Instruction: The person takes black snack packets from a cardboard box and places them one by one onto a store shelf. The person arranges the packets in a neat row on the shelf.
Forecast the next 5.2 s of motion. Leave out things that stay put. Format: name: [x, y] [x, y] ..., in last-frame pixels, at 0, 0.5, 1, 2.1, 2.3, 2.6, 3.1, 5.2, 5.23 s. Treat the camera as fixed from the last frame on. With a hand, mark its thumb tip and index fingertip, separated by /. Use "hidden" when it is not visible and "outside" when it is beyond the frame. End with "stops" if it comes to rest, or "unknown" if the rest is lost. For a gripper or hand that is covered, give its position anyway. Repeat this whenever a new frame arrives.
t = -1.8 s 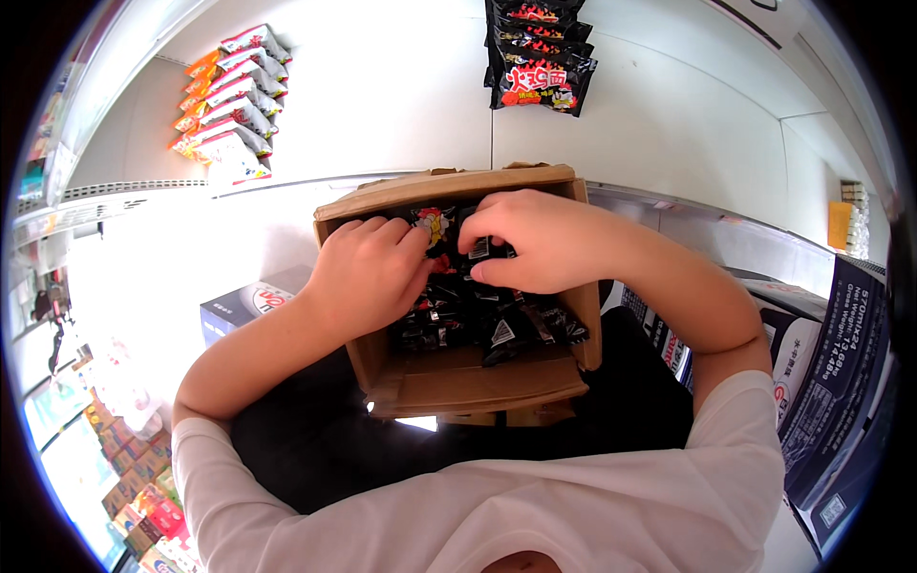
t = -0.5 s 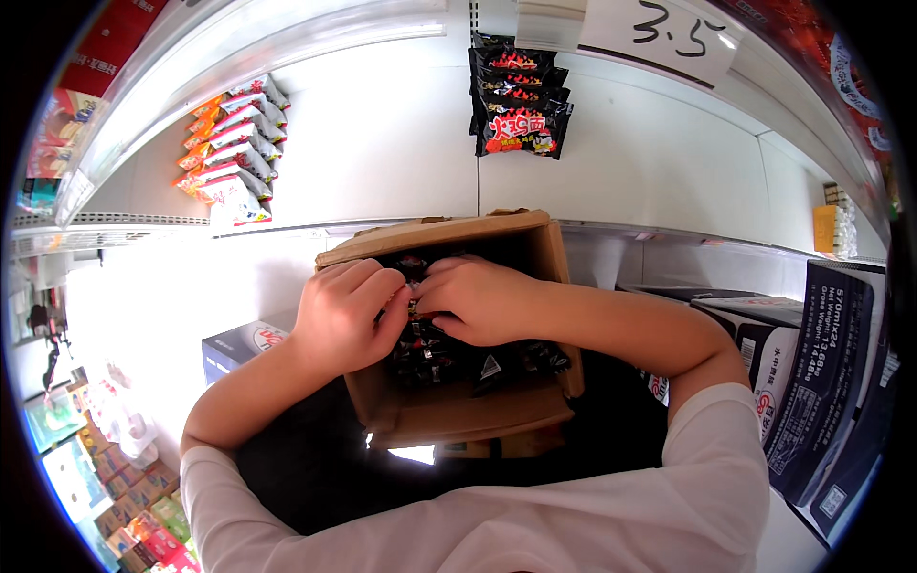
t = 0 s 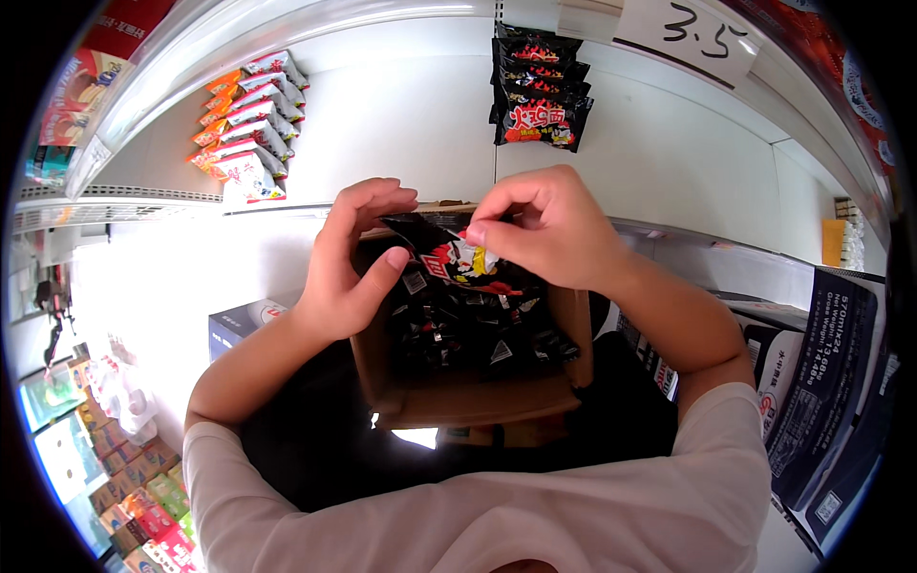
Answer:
black snack packet: [456, 258] [470, 210] [462, 239] [458, 200] [459, 234] [476, 291] [529, 146] stops
left hand: [401, 251]/[397, 182] [429, 263]/[429, 207] [378, 200]/[401, 210] [366, 195]/[398, 193] [361, 197]/[385, 211] [418, 246]/[427, 265] [407, 236]/[406, 212] [400, 299]/[401, 279] [400, 301]/[399, 280]
right hand: [479, 237]/[479, 238] [563, 139]/[547, 148] [504, 161]/[507, 185] [541, 123]/[546, 152] [543, 181]/[513, 158] [523, 312]/[479, 235] [571, 191]/[549, 106] [473, 237]/[467, 230] [472, 243]/[463, 235]

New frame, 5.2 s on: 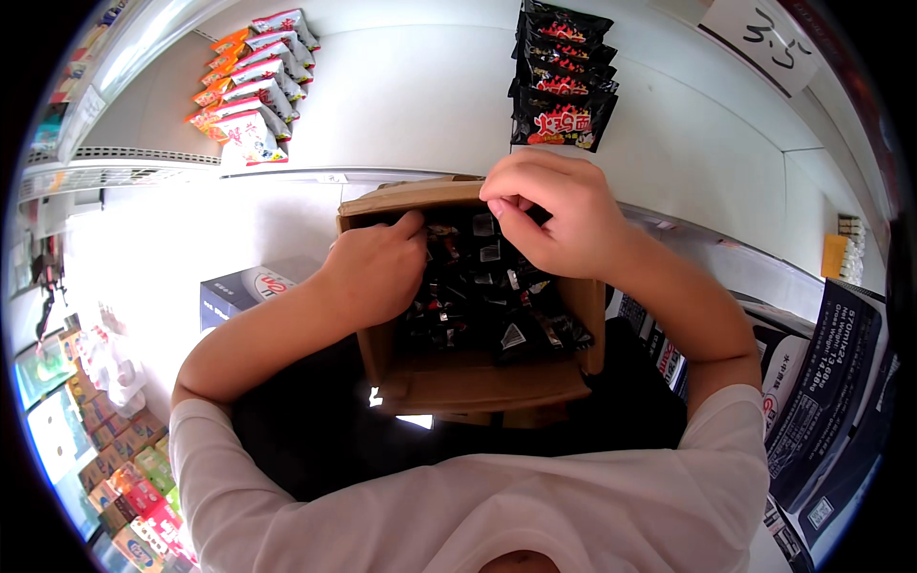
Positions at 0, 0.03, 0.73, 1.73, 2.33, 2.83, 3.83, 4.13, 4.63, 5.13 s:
black snack packet: [434, 238] [434, 238] [484, 116] [428, 158] [539, 71] [572, 140] [549, 151] stops
left hand: [408, 271]/[410, 250] [407, 273]/[408, 251] [350, 147]/[347, 110] [319, 144]/[354, 160] [392, 173]/[408, 129] [414, 216]/[431, 199] [429, 242]/[436, 213] [435, 247]/[439, 210] stops
right hand: [497, 209]/[492, 201] [495, 215]/[487, 206] [560, 123]/[541, 103] [527, 139]/[513, 165] [633, 53]/[605, 56] [614, 124]/[601, 126] [586, 152]/[583, 147] [590, 149]/[587, 143] [592, 151]/[590, 149] [598, 118]/[602, 119]

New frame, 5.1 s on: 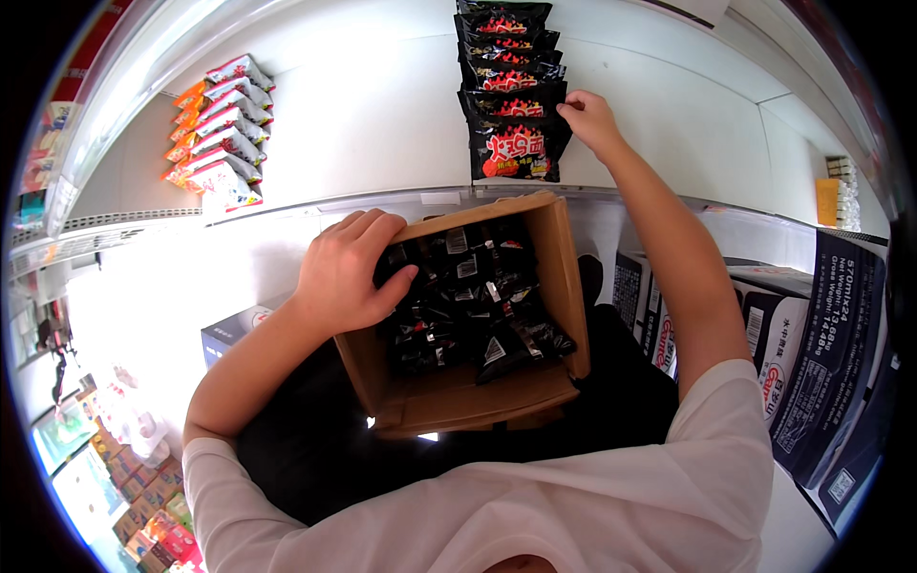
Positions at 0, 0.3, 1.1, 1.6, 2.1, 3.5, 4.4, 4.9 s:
black snack packet: [523, 347] [523, 347] [517, 337] [445, 302] [444, 194] [616, 36] [597, 53] [585, 38]
open cardboard box: [457, 312] [457, 313] [453, 315] [453, 315] [453, 315] [455, 304] [465, 293] [462, 289]
left hand: [406, 269]/[398, 232] [399, 253]/[398, 230] [485, 374]/[481, 346] [415, 255]/[418, 250] [396, 234]/[404, 200] [398, 244]/[397, 215] stops
right hand: [558, 105]/[562, 105] [564, 110]/[563, 112] [470, 178]/[456, 181] [468, 280]/[459, 250] [491, 139]/[488, 155] [658, 53]/[658, 52] [635, 59]/[640, 61] [633, 35]/[639, 41]

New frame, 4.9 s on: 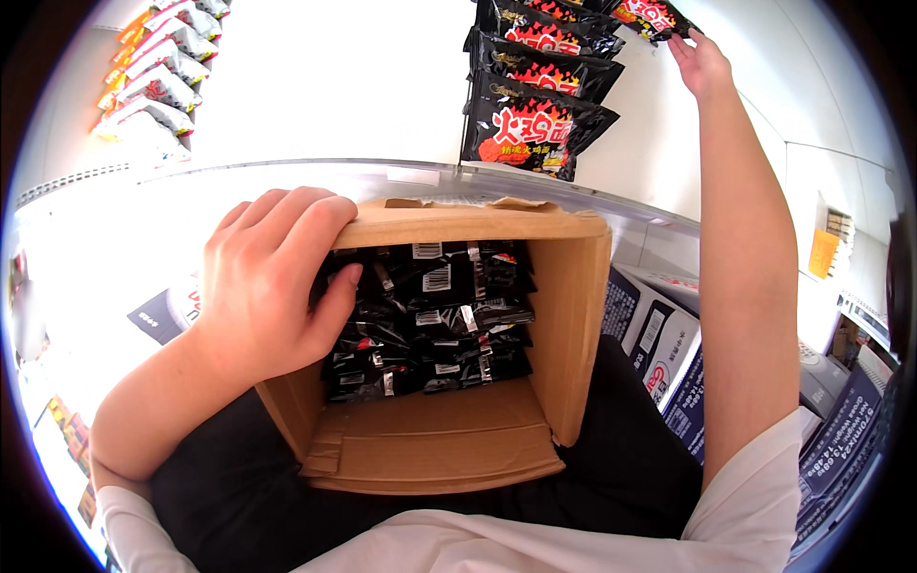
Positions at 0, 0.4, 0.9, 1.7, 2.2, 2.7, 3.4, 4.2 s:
black snack packet: hidden hidden hidden hidden [354, 254] [351, 263] [344, 207] [314, 167]
open cardboard box: [433, 340] [432, 340] [429, 345] [414, 353] stops
left hand: [337, 265]/[347, 218] [337, 265]/[345, 219] [338, 263]/[348, 215] [383, 315]/[385, 296] [374, 322]/[376, 291] [355, 338]/[369, 305] [107, 207]/[204, 102] [166, 217]/[177, 247]
right hand: [690, 31]/[691, 39] [668, 19]/[665, 19] [688, 31]/[679, 28] [453, 250]/[424, 253] [446, 268]/[459, 276] [441, 272]/[423, 263] [492, 135]/[448, 124] [496, 127]/[429, 119]

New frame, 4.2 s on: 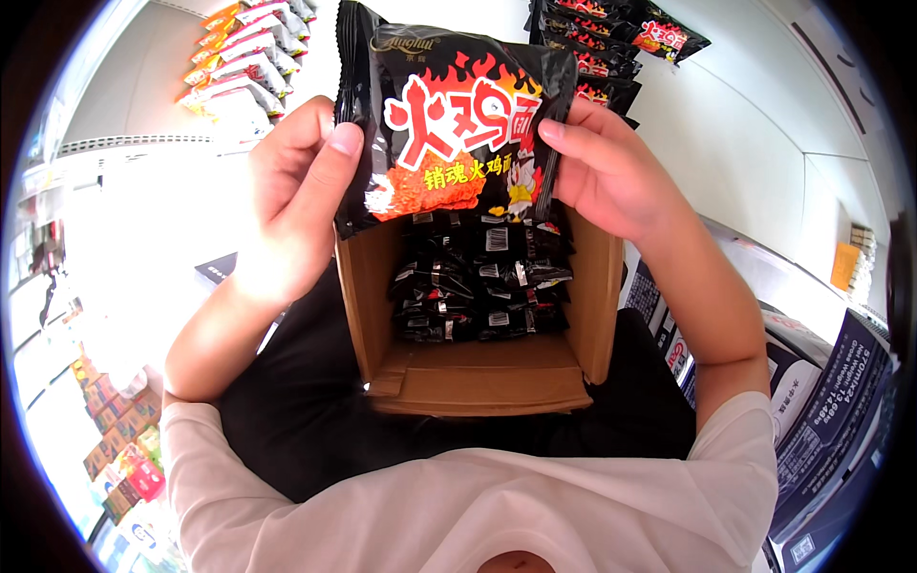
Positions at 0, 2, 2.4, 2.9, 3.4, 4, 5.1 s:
black snack packet: [451, 126] [694, 73] [668, 53] [667, 60] stops
black snack packet: hidden hidden hidden hidden [451, 213] [485, 234] [463, 132]
open cardboard box: [479, 286] [485, 283] [487, 265] [494, 268] [480, 289] stops
left hand: [358, 132]/[363, 150] [420, 200]/[443, 174] [411, 198]/[448, 171] [415, 202]/[450, 169] [461, 282]/[484, 242] [426, 286]/[486, 228] [382, 137]/[412, 131]
right hand: [547, 119]/[509, 113] [701, 79]/[709, 54] [677, 62]/[680, 45] [688, 51]/[695, 28] [565, 111]/[557, 86] [522, 244]/[531, 225] [578, 93]/[596, 108]

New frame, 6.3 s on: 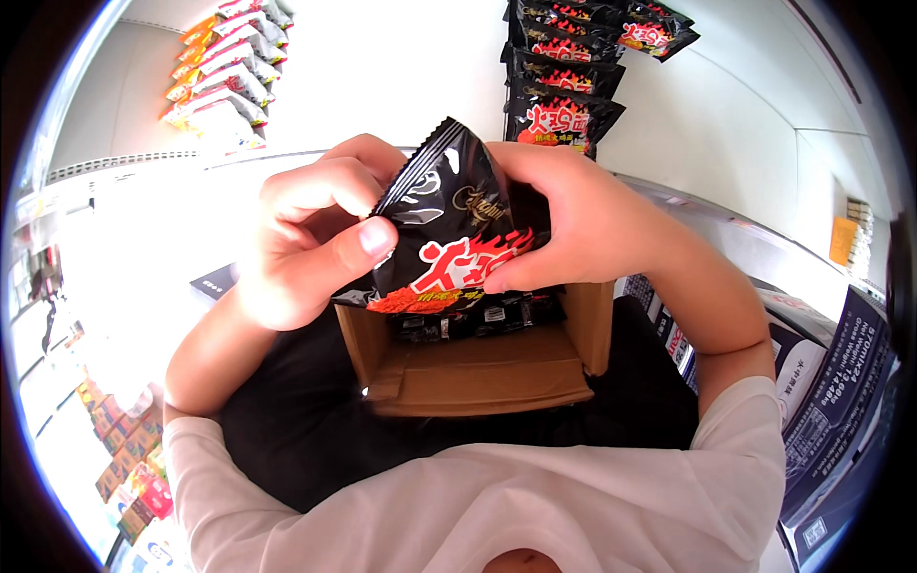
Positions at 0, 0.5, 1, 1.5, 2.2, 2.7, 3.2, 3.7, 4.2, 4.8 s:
black snack packet: [444, 236] [691, 45] [652, 52] [652, 49] [657, 55] stops
black snack packet: hidden hidden hidden hidden hidden [463, 219] [482, 229] [458, 156] [404, 163] [402, 250]
left hand: [385, 227]/[381, 234] [429, 239]/[447, 165] [426, 248]/[456, 161] [422, 250]/[456, 162] [452, 298]/[473, 265] [451, 297]/[479, 247] [391, 238]/[426, 144] [350, 136]/[380, 132] [279, 128]/[329, 133] [303, 207]/[316, 225]
right hand: [491, 273]/[464, 179] [694, 56]/[712, 38] [667, 63]/[660, 35] [661, 56]/[672, 34] outside [495, 215]/[491, 199] [521, 216]/[534, 202] [546, 100]/[509, 90] [511, 150]/[493, 139] [530, 266]/[449, 155]

